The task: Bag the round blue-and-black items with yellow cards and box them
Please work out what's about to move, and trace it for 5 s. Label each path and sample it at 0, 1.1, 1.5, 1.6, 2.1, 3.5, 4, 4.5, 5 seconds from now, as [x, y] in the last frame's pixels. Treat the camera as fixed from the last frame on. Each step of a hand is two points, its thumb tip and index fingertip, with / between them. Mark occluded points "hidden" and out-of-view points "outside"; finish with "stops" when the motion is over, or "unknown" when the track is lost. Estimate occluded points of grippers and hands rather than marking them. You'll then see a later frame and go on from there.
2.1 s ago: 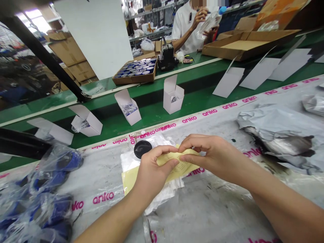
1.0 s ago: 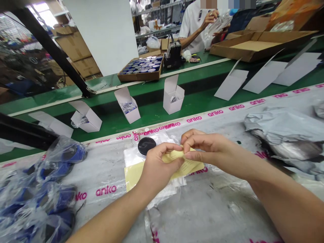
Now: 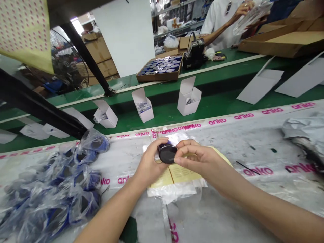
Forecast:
right hand: [173, 157]/[176, 162] [173, 155]/[173, 160] [174, 155]/[174, 159] [174, 154]/[174, 159] [174, 155]/[174, 160] [175, 152]/[180, 151] [173, 153]/[170, 146] [174, 166]/[173, 154] [171, 165]/[166, 146]

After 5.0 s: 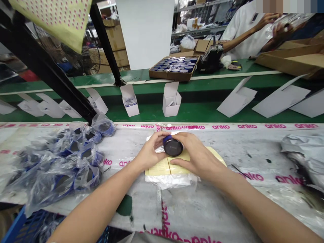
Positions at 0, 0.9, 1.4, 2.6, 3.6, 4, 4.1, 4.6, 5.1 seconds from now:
round blue-and-black item: [173, 146] [188, 126] [189, 123] [189, 123] [189, 123] [189, 123] [189, 123] [189, 124] [184, 119]
clear plastic bag: hidden [169, 141] [167, 140] [198, 138] [212, 141] [207, 137] [194, 131] [188, 125] [184, 118]
left hand: [171, 154]/[169, 135] [156, 138]/[155, 140] [162, 145]/[163, 137] [192, 141]/[189, 113] [199, 129]/[195, 127] [198, 127]/[187, 131] [193, 120]/[184, 126] [178, 122]/[179, 122] [187, 131]/[183, 115]
right hand: [171, 155]/[171, 138] [183, 128]/[183, 116] [170, 137]/[165, 137] [212, 130]/[210, 127] [198, 123]/[197, 126] [205, 125]/[208, 121] [203, 124]/[206, 119] [198, 127]/[195, 123] [188, 123]/[187, 113]

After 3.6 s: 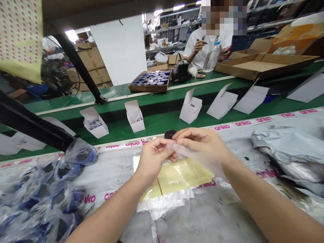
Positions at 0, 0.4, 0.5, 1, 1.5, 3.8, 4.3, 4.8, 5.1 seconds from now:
round blue-and-black item: [171, 135] [171, 135] [171, 135] [171, 137] [166, 134] [115, 123] [114, 123] [111, 122] [109, 124]
clear plastic bag: [192, 157] [188, 153] [176, 147] [171, 138] [166, 132] [115, 122] [114, 122] [111, 121] [109, 124]
small white open box: [136, 119] [136, 119] [136, 119] [136, 119] [136, 119] [136, 119] [136, 119] [112, 123] [110, 124]
left hand: [178, 146]/[175, 143] [176, 145]/[169, 149] [171, 138]/[165, 143] [162, 136]/[162, 136] [171, 145]/[165, 128] unknown
right hand: [176, 140]/[177, 142] [184, 140]/[186, 135] [182, 139]/[185, 132] [181, 138]/[177, 134] [169, 137]/[168, 126] [114, 129]/[117, 126] [115, 127]/[115, 128] [123, 113]/[117, 110] [110, 131]/[106, 125]

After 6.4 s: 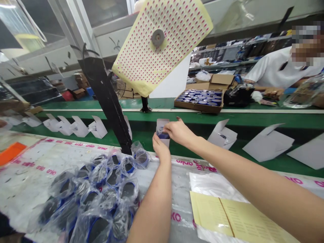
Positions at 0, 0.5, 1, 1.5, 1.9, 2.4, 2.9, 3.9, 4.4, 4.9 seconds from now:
yellow sticker sheet: [240, 220] [240, 220] [240, 220] [240, 220] [246, 219] [243, 229] outside outside outside outside
round blue-and-black item: [164, 134] [160, 135] [158, 134] [157, 132] hidden hidden hidden hidden hidden hidden
small white open box: [163, 134] [160, 133] [157, 130] [154, 132] [147, 131] [139, 131] stops
bagged round blue-and-black item: [128, 167] [128, 167] [128, 167] [128, 167] [128, 167] [128, 167] [128, 167] [128, 167] [125, 192] [167, 171]
left hand: [154, 135]/[156, 132] [152, 135]/[156, 132] [150, 135]/[154, 132] [159, 134]/[151, 131] [193, 122]/[188, 118] [234, 198]/[231, 192] [226, 205]/[228, 195] [223, 209]/[220, 208] [218, 204]/[220, 203] [212, 193]/[213, 195]
right hand: [165, 131]/[166, 135] [163, 139]/[164, 142] [162, 140]/[157, 136] [260, 173]/[245, 166] [273, 220]/[255, 188] outside/[268, 229] outside unknown

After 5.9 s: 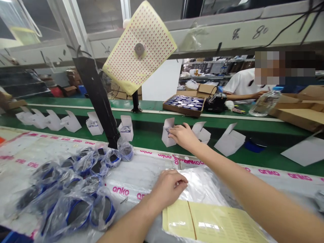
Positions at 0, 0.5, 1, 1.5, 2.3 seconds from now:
bagged round blue-and-black item: [126, 151] [126, 151] [126, 151] [130, 150] [189, 136]
right hand: [169, 134]/[170, 134] [163, 140]/[163, 133] [158, 139]/[158, 134] [129, 154]/[126, 145] [187, 140]/[185, 134]

